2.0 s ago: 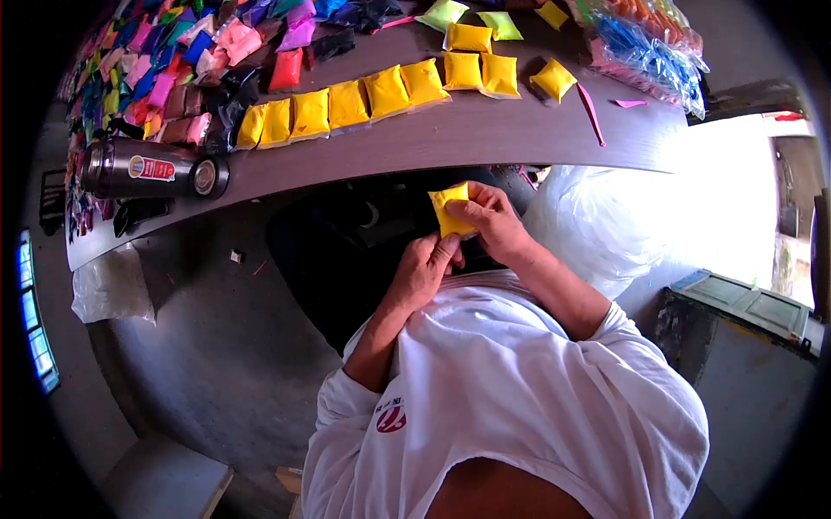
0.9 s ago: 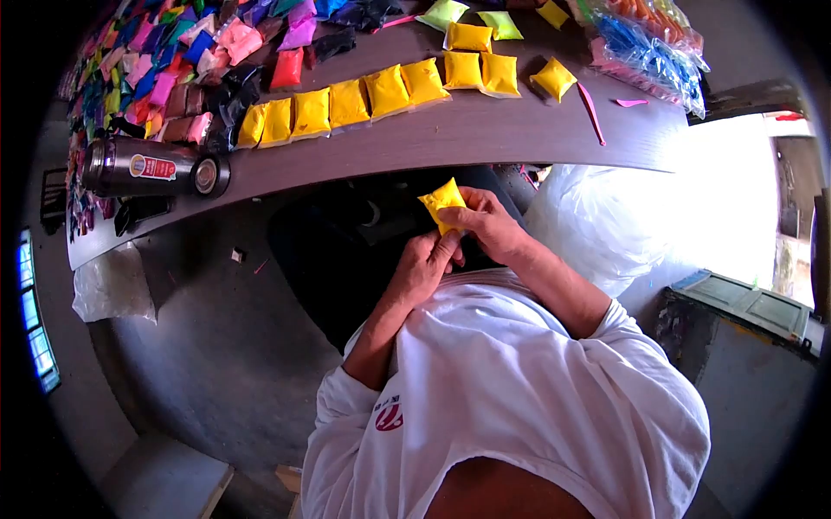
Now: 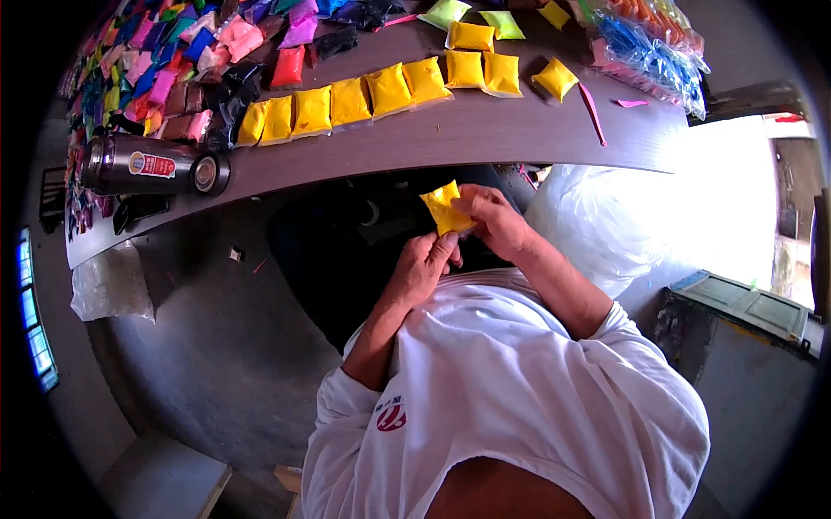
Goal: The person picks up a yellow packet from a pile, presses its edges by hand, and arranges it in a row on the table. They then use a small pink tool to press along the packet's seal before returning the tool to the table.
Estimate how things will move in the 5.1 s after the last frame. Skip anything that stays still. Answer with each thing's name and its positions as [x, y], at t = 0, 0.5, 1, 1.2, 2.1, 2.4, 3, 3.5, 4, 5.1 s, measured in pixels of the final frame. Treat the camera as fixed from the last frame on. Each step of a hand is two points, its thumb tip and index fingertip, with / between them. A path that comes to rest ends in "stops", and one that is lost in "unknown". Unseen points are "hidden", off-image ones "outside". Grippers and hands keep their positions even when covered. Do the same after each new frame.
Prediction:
yellow packet: [447, 209] [444, 213] [465, 208] [470, 202] [452, 223] [455, 218] [456, 219] [451, 219] stops
right hand: [454, 200]/[445, 203] [488, 196]/[474, 176] [476, 207]/[472, 205] [488, 190]/[475, 201] [456, 220]/[449, 221] [458, 223]/[449, 227] [458, 220]/[452, 226] [460, 209]/[451, 217] [458, 222]/[451, 221] [457, 220]/[452, 223]

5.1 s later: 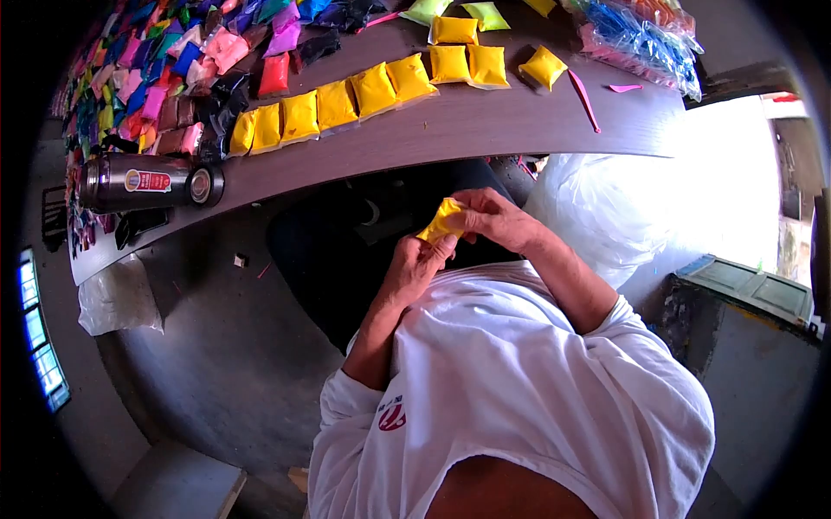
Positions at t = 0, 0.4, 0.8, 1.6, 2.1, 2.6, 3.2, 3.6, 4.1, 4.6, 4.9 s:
yellow packet: [441, 221] [436, 225] [445, 221] [587, 80] [584, 52] [581, 72] [574, 75] [579, 69] [579, 69] [573, 71] [570, 69]
yellow packet: [543, 67] [543, 67] [543, 67] [543, 67] [543, 67] [543, 67] [543, 67] [535, 61] [535, 62] [535, 62] [522, 60]
left hand: [453, 240]/[450, 253] [450, 243]/[446, 257] [458, 247]/[452, 260] [449, 240]/[446, 253] [434, 231]/[433, 246] [431, 228]/[429, 245] [427, 225]/[427, 241] stops
right hand: [449, 217]/[444, 220] [439, 227]/[434, 223] [443, 229]/[441, 233] [584, 73]/[585, 85] [592, 47]/[585, 51] [586, 73]/[589, 79] [584, 73]/[591, 74] [532, 73]/[538, 58] [462, 89]/[459, 67] [555, 85]/[562, 67] [538, 82]/[540, 62]

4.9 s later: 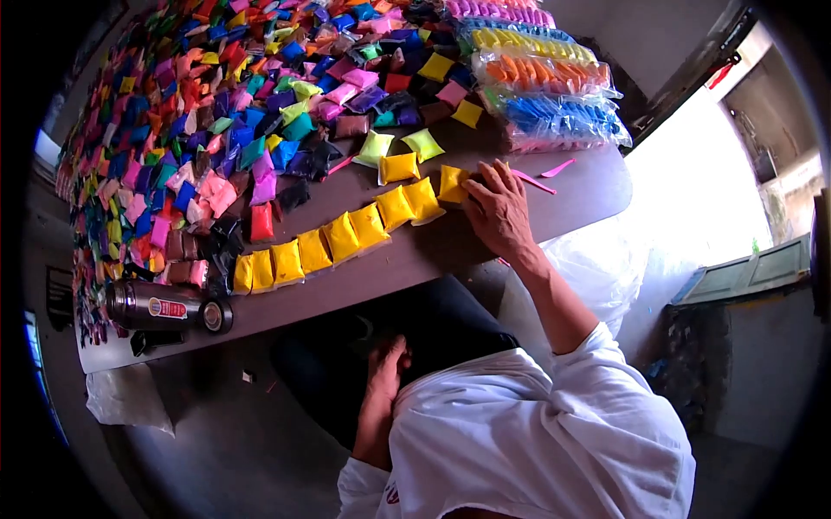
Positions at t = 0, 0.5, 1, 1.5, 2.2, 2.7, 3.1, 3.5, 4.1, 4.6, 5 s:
yellow packet: [399, 167] [399, 167] [399, 167] [400, 161] [465, 305] [487, 289] [505, 281] [515, 272] [501, 248] [481, 264] [477, 266]
long pink plastic tool: [534, 182] [534, 182] [534, 182] [534, 182] [534, 182] [534, 182] [534, 182] [534, 182] [525, 175] [522, 224] [507, 248]
left hand: [402, 338]/[405, 349] [402, 338]/[404, 349] [399, 338]/[403, 350] [392, 339]/[395, 347] [457, 305]/[458, 313] [503, 300]/[491, 307] [515, 293]/[503, 305] [529, 271]/[522, 289] [511, 248]/[514, 275] [483, 265]/[492, 292] [481, 267]/[488, 291]
right hand: [471, 200]/[469, 182] [493, 194]/[494, 180] [436, 161]/[435, 149] [399, 181]/[400, 156] [468, 308]/[463, 309] [499, 282]/[485, 285] [520, 269]/[508, 276] [548, 238]/[542, 234] [534, 185]/[534, 178] [530, 228]/[534, 222] [509, 253]/[516, 254]

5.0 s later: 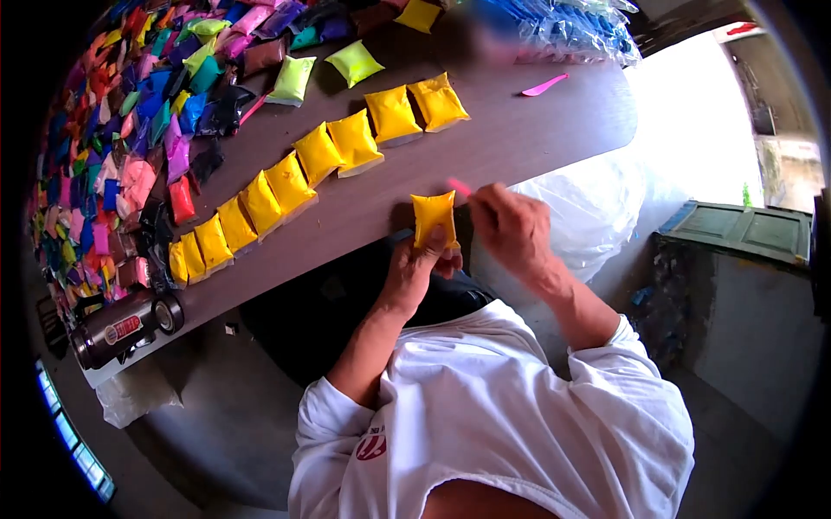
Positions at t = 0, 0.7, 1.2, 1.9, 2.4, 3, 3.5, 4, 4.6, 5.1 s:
left hand: [437, 228]/[450, 251] [436, 228]/[449, 248] [450, 232]/[454, 245] [460, 238]/[454, 243] [449, 234]/[451, 240] [438, 223]/[453, 237] [426, 221]/[449, 233] [447, 235]/[453, 249] [449, 228]/[451, 240] [449, 233]/[454, 249]

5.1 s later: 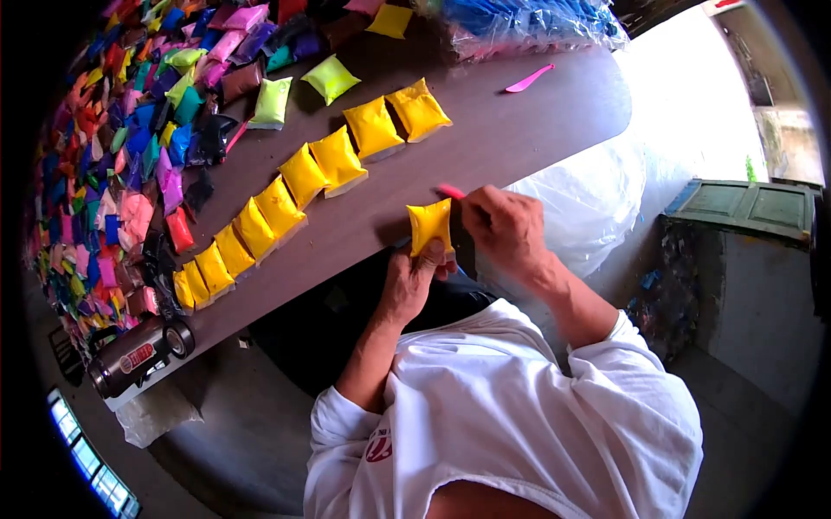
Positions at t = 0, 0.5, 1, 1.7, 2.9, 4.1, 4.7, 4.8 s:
yellow packet: [430, 227] [423, 231] [420, 243] [490, 118] [457, 102] [455, 94] stops
long pink plastic tool: [461, 196] [520, 134] [537, 89] stops
left hand: [439, 244]/[448, 257] [424, 246]/[440, 264] [420, 258]/[439, 278] [419, 278]/[423, 296] [339, 274]/[351, 282] [270, 324]/[276, 334] stops
right hand: [467, 212]/[476, 214] [530, 143]/[528, 139] [485, 182]/[490, 187] [484, 119]/[489, 117] [462, 90]/[478, 87] [366, 140]/[360, 131] [184, 85]/[177, 65] [212, 38]/[215, 13]

